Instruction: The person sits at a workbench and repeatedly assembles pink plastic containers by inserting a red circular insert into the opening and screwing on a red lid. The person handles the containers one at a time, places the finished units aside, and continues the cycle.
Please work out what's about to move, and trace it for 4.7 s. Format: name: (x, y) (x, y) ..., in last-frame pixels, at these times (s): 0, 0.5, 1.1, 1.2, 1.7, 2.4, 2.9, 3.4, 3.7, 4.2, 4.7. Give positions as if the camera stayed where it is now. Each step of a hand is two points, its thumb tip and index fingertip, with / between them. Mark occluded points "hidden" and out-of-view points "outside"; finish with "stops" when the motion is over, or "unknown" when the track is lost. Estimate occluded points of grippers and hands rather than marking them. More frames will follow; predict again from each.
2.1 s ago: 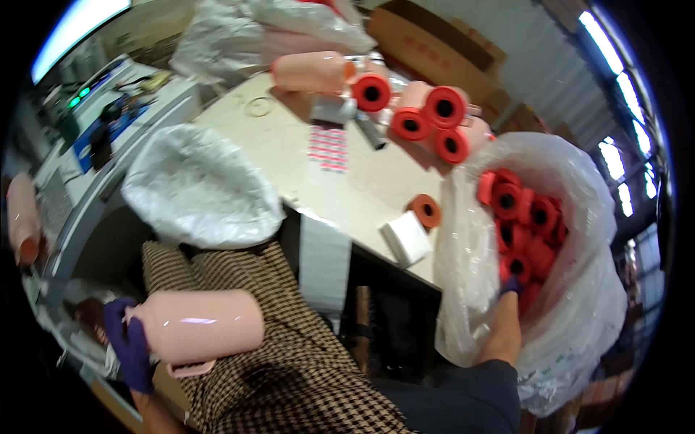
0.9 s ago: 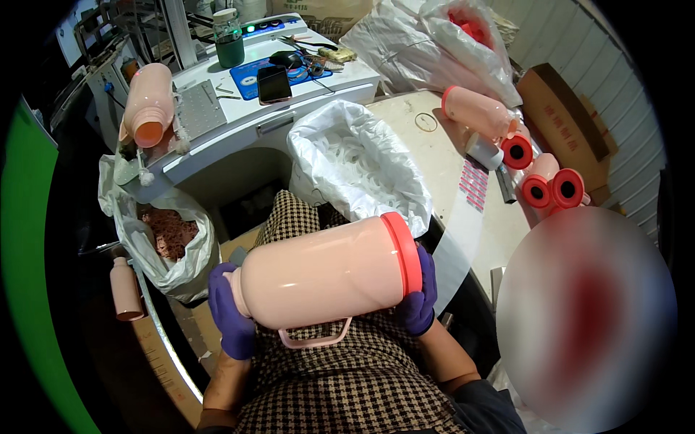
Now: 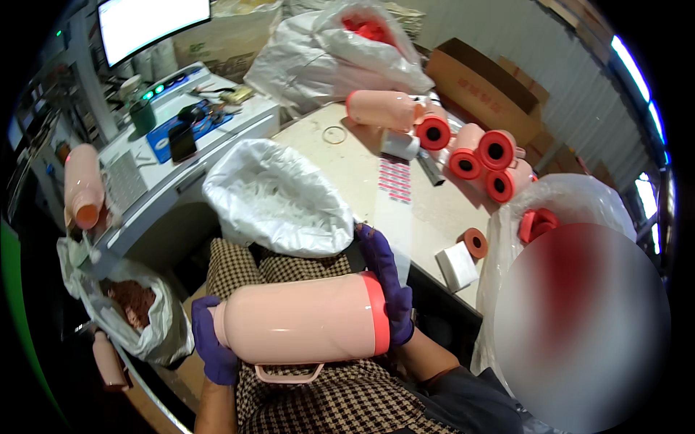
pink plastic jug with handle: (302, 321) (360, 234) (457, 93) (417, 108) (417, 108) (417, 108) (417, 108) (417, 108) (417, 108) hidden hidden
red round lid with black center: (377, 312) (434, 195) (461, 115) (442, 109) stops
pink plastic jug with handle: (110, 362) (110, 362) (110, 362) (110, 362) (110, 362) (112, 376) (103, 374) (211, 331) (204, 348) (195, 351) (188, 352)
left hand: (211, 314)/(220, 305) (245, 302)/(217, 261) (205, 297)/(205, 297) (200, 305)/(199, 304) (153, 384)/(152, 381) (117, 371)/(111, 370) (144, 411)/(127, 402) (218, 379)/(203, 360) (239, 366)/(191, 331) (264, 357)/(238, 332) (266, 364)/(235, 336)
right hand: (408, 293)/(378, 227) (415, 261)/(394, 248) (456, 127)/(458, 120) (442, 134)/(437, 127) (325, 267)/(313, 253) (303, 303)/(297, 285) (256, 324)/(244, 300) (255, 355)/(234, 297) (250, 363)/(216, 318) (267, 380)/(246, 351) (274, 369)/(250, 357)

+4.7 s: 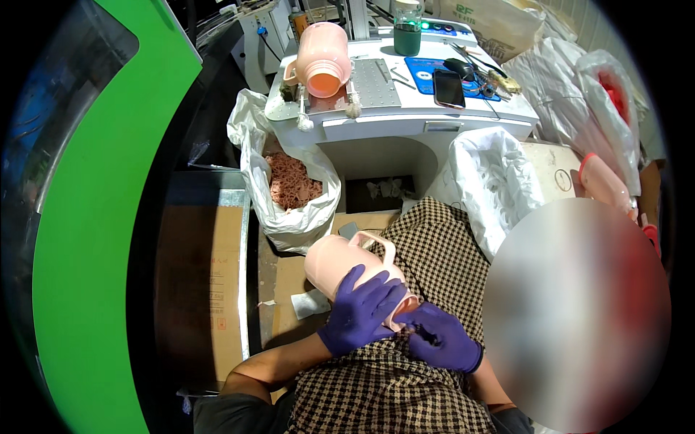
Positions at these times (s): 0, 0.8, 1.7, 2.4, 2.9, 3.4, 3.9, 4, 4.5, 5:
pink plastic jug with handle: (350, 271) (352, 274) (338, 275) (374, 265) (382, 266) (362, 270) (377, 254) (374, 252) (363, 253) (410, 256)
translucent white sealing ring: hidden hidden hidden hidden (514, 204) (393, 290) (390, 279) (384, 279) hidden hidden
left hand: (399, 329)/(403, 289) (409, 320)/(424, 294) (350, 301)/(334, 281) (374, 292)/(370, 271) (385, 289)/(379, 268) (371, 287)/(359, 263) (387, 278)/(377, 244) (388, 279)/(384, 248) (394, 292)/(399, 257) (389, 299)/(393, 276)
right hand: (409, 340)/(401, 317) (413, 329)/(421, 332) (393, 248)/(389, 227) (482, 206)/(485, 202) (512, 202)/(516, 199) (405, 309)/(403, 290) (393, 301)/(385, 281) (389, 296)/(378, 281) (397, 300)/(385, 284) (458, 311)/(462, 297)

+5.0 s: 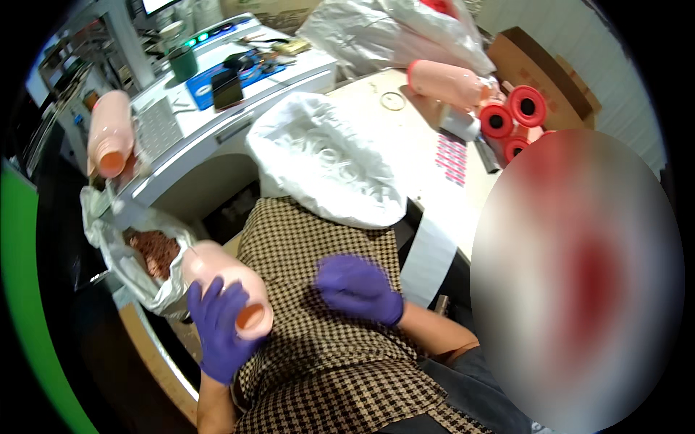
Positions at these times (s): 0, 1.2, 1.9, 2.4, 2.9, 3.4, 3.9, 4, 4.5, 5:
pink plastic jug with handle: (226, 286) (286, 267) (226, 277) (99, 321) (97, 148) (96, 140) (111, 132) stops
pink plastic jug with handle: (111, 131) (111, 131) (111, 131) (111, 143) (331, 274) (302, 328) (318, 300) (334, 302) (265, 279) (289, 287)
red round lid with black center: hidden hidden hidden hidden hidden hidden hidden hidden (570, 284) (560, 294)
small red and white sticker: hidden (292, 232) (214, 235) hidden hidden hidden hidden hidden hidden hidden
left hand: (258, 321)/(247, 300) (306, 340)/(327, 334) (257, 334)/(250, 323) (139, 382)/(120, 381) (138, 179)/(112, 169) (132, 156)/(104, 149) (319, 337)/(316, 268) (317, 314)/(316, 253) (208, 243)/(207, 199) (241, 260)/(239, 235)
right hand: (329, 294)/(321, 282) (298, 223)/(304, 224) (286, 185)/(290, 154) (137, 178)/(129, 173) (412, 286)/(413, 281) (370, 327)/(372, 312) (321, 322)/(316, 282) (364, 309)/(360, 262) (560, 295)/(568, 287) (547, 301)/(554, 297)

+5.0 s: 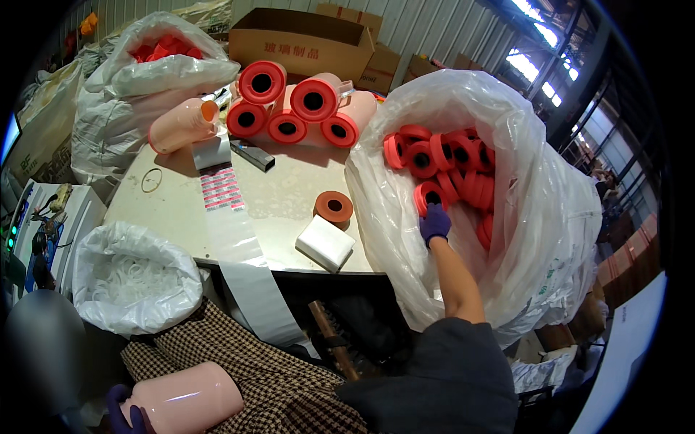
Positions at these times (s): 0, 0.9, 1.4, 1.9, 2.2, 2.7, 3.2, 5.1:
pink plastic jug with handle: (185, 399) (145, 415) (158, 405) (161, 403) (167, 407) (184, 399) (381, 105) hidden
red round lid with black center: (431, 199) (214, 371) (168, 346) (189, 352) (209, 338) (252, 344) (361, 153) hidden
left hand: (136, 407)/(122, 390) outside (155, 432)/(151, 419) (160, 427)/(148, 418) outside/(150, 425) (143, 423)/(136, 404) (152, 406)/(138, 392) outside
right hand: (423, 215)/(428, 205) (246, 390)/(218, 376) (198, 350)/(183, 316) (223, 363)/(201, 334) (228, 361)/(207, 334) (245, 343)/(221, 321) (378, 155)/(404, 138) (147, 384)/(155, 377)

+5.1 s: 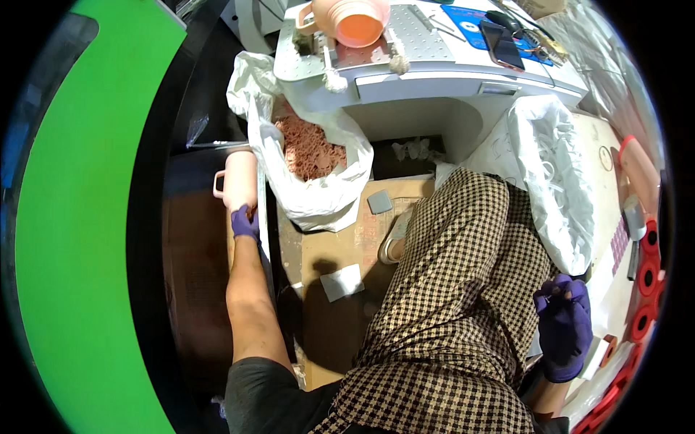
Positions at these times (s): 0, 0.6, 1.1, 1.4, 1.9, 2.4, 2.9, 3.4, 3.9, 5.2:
pink plastic jug with handle: (239, 182) (238, 294) (243, 301) (384, 271) (416, 256) (434, 254) (435, 246) (433, 248) (412, 262) (410, 271)
left hand: (241, 212)/(238, 210) (241, 285)/(222, 283) (256, 305)/(232, 281) (398, 285)/(368, 251) (471, 303)/(488, 284) (469, 317)/(489, 291) (482, 303)/(506, 289) (480, 310)/(507, 288) (428, 278)/(406, 243) (424, 291)/(408, 255)
right hand: (582, 304)/(568, 294) (527, 310)/(516, 300) (515, 317)/(516, 305) (476, 330)/(486, 308) (439, 312)/(446, 289) (465, 330)/(469, 307) (473, 314)/(474, 303) (482, 321)/(476, 306) (614, 365)/(614, 342) (556, 181)/(556, 176)

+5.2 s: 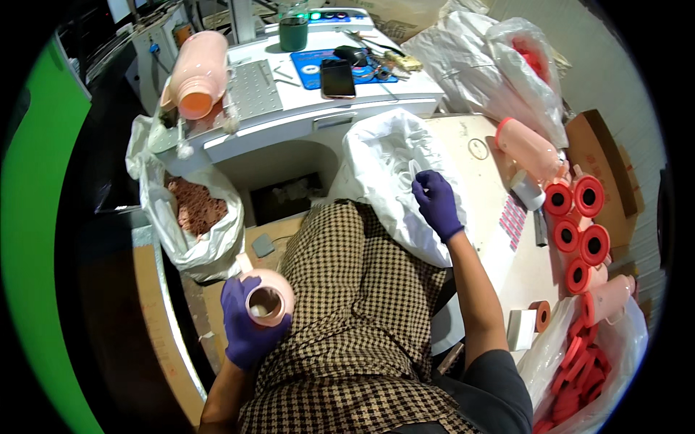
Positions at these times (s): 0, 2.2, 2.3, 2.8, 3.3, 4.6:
pink plastic jug with handle: (267, 296) (339, 273) (335, 271) (339, 269) (338, 270) (181, 285)
left hand: (288, 312)/(259, 283) (306, 308)/(332, 328) (299, 308)/(327, 325) (303, 310)/(328, 324) (328, 339)/(339, 321) (169, 347)/(145, 334)
right hand: (415, 188)/(415, 183) (514, 240)/(520, 233) (514, 243)/(520, 236) (512, 245)/(517, 239) (517, 248)/(519, 247) (262, 147)/(241, 123)

